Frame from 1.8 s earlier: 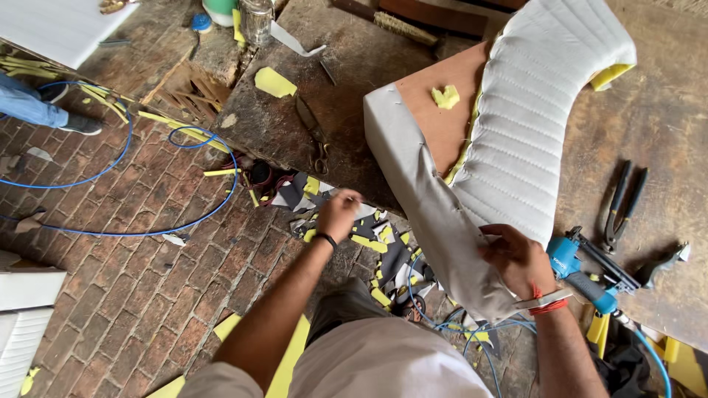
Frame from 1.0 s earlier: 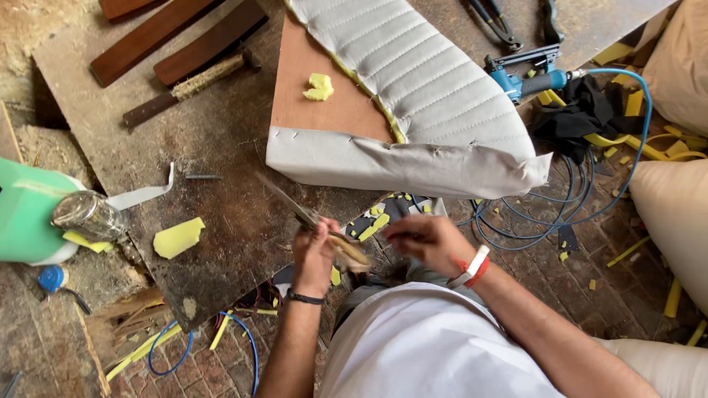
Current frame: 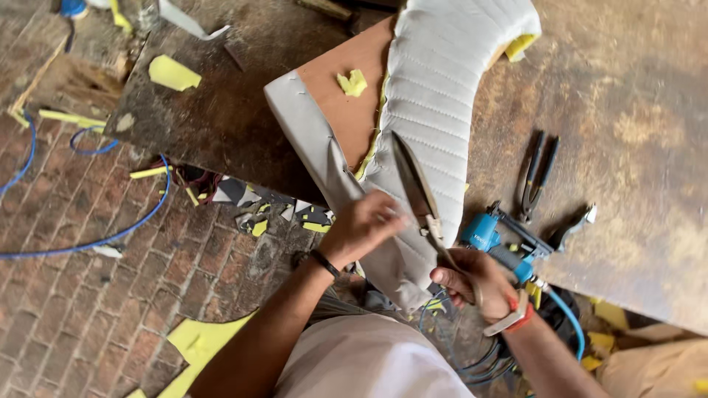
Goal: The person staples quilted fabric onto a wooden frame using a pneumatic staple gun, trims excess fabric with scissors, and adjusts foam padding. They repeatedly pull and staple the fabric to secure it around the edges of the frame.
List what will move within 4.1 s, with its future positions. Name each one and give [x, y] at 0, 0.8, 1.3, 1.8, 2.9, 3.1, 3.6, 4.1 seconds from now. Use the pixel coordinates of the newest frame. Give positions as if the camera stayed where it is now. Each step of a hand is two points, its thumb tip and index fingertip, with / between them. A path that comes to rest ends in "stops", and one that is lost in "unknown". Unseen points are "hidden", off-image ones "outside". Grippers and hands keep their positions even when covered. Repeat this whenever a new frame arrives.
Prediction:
large brass-handled scissors: [433, 227] [430, 159] [416, 141] [419, 141] [407, 129] [422, 129] [423, 85] [466, 229]
smooth grey fabric side panel: [337, 188] [327, 177] [334, 196] [331, 198] stops
left hand: [409, 223]/[396, 214] [345, 218]/[342, 220] [378, 198]/[379, 206] [383, 202]/[383, 205] [373, 200]/[373, 206] [318, 224]/[319, 231] [340, 269]/[329, 266] [358, 292]/[355, 288]
right hand: [433, 273]/[442, 281] [474, 171]/[483, 150] [461, 142]/[467, 123] [464, 142]/[483, 113] [453, 127]/[465, 100] [466, 128]/[478, 119] [438, 121]/[446, 111] [461, 266]/[466, 275]

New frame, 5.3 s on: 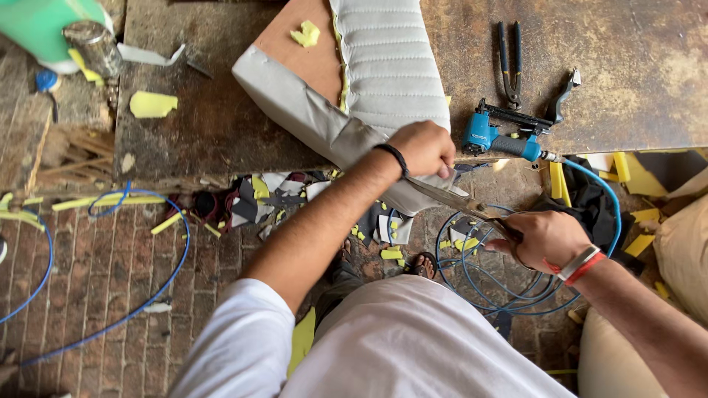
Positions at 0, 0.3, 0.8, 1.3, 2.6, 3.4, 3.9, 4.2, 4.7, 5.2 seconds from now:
large brass-handled scissors: [470, 206] [460, 210] [432, 210] [383, 161] [413, 95] stops
smooth grey fabric side panel: [343, 138] [356, 141] [357, 146] [345, 136] [338, 129] [335, 134] [332, 134] [328, 133] [326, 133] [320, 129]
left hand: [446, 176]/[446, 168] [479, 181]/[468, 180] [502, 172]/[496, 172] [523, 164]/[517, 158] [354, 167]/[355, 166] [375, 180]/[368, 178] [401, 209]/[434, 183] [426, 210]/[444, 189] [419, 212]/[439, 189] [411, 203]/[421, 182]
right hand: [482, 245]/[512, 236] [468, 244]/[504, 242] [430, 236]/[464, 234] [429, 215]/[436, 219] [380, 196]/[382, 188] [420, 216]/[423, 211] [425, 204]/[433, 205] [437, 212]/[440, 208] [451, 221]/[444, 206] [429, 200]/[426, 191]

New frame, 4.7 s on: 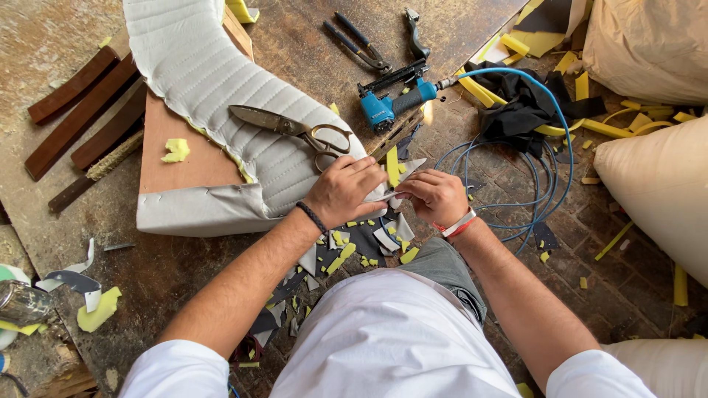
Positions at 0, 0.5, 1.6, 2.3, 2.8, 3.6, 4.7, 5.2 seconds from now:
blue pneumatic staple gun: [394, 97] [394, 97] [414, 163] [421, 205] [422, 207] [412, 225] [415, 221] [419, 218]
smooth grey fabric side panel: [257, 210] [248, 211] [242, 222] [241, 223] [234, 223] [239, 216] [230, 215] [232, 216]
left hand: [385, 209]/[383, 178] [373, 207]/[366, 184] [361, 207]/[343, 177] [355, 206]/[338, 174] [331, 209]/[328, 174] [353, 204]/[351, 187] [336, 193]/[360, 184] [332, 188]/[361, 168]
right hand: [416, 195]/[399, 188] [385, 192]/[376, 188] [409, 189]/[412, 183] [409, 237]/[397, 239] [400, 233]/[388, 236] [394, 238]/[382, 238] [396, 234]/[380, 235] [403, 230]/[388, 230]

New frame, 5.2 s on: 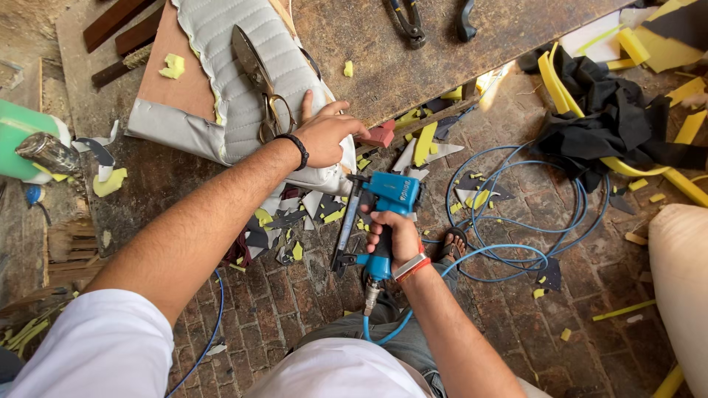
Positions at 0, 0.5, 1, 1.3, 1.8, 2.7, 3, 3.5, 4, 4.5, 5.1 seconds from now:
blue pneumatic staple gun: [381, 214] [378, 216] [381, 225] [374, 222] [421, 194] [362, 179] [357, 182] [333, 169] [335, 167] [339, 178] [310, 215]
smooth grey fabric side panel: [221, 146] [221, 147] [220, 146] [221, 147] [229, 147] [266, 144] [266, 144] [269, 154] [254, 162] [265, 162] [270, 164]
left hand: [327, 149]/[365, 139] [345, 155]/[362, 139] [354, 168]/[351, 166] [355, 165]/[352, 164] [337, 184]/[340, 176] [299, 170]/[303, 169] [298, 173]/[300, 173] [278, 163]/[283, 154] [282, 178]/[279, 169] [305, 166]/[299, 158] [321, 170]/[318, 152]
right hand: [376, 216]/[365, 210] [371, 217]/[360, 212] [377, 226]/[367, 219] [368, 222]/[358, 217] [409, 195]/[407, 198] [345, 182]/[350, 179] [340, 183]/[345, 180] [313, 178]/[323, 189] [325, 186]/[325, 205] [325, 196]/[332, 206] [291, 232]/[304, 233]

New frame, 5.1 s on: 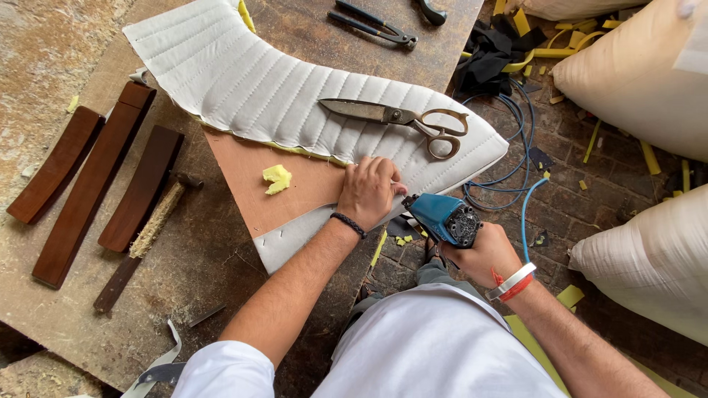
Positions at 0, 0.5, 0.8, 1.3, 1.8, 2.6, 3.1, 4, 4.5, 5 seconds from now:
blue pneumatic staple gun: [442, 221] [435, 214] [446, 216] [452, 195] [438, 195] [422, 185] [401, 193] [354, 65] [283, 107] [283, 115]
smooth grey fabric side panel: [360, 221] [358, 221] [368, 214] [363, 216] [360, 215] [366, 207] stops
left hand: [410, 187]/[394, 177] [410, 183]/[395, 178] [394, 161]/[384, 157] [384, 181]/[381, 176] [383, 171]/[373, 173] [389, 152]/[375, 157] [289, 212]/[281, 221] [285, 248]/[280, 256] [325, 354]/[327, 363] outside
right hand: [443, 247]/[449, 241] [441, 242]/[451, 238] [442, 235]/[441, 228] [447, 213]/[454, 211] [440, 220]/[456, 224] [420, 198]/[426, 203] [406, 205]/[416, 214] [387, 83]/[360, 47] [284, 119]/[262, 109] [287, 303]/[272, 303]

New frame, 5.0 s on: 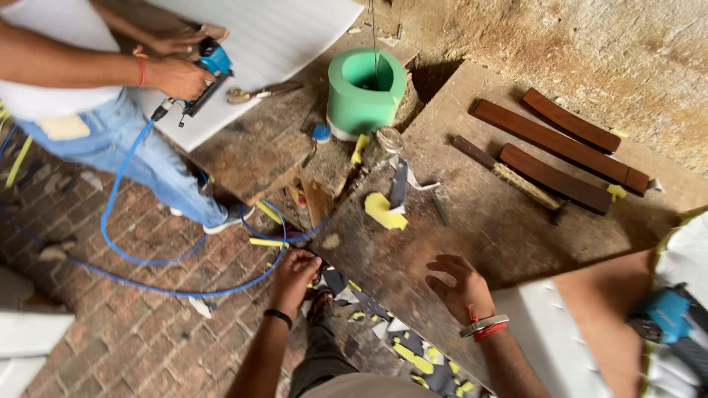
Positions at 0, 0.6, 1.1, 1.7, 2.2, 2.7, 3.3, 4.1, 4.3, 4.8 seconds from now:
metal glue spray gun: [384, 149] [384, 149] [375, 152] [479, 239] outside outside outside outside outside outside
smooth grey fabric side panel: [548, 343] [548, 343] [548, 343] [548, 343] [548, 343] [542, 381] [548, 385] [552, 391] stops
left hand: [318, 259]/[312, 261] [304, 230]/[304, 230] [317, 246]/[314, 235] [397, 295]/[397, 291] outside outside outside outside outside outside
right hand: [428, 279]/[429, 264] [390, 185]/[427, 151] [363, 177]/[396, 149] [415, 271]/[496, 259] outside outside outside outside outside outside

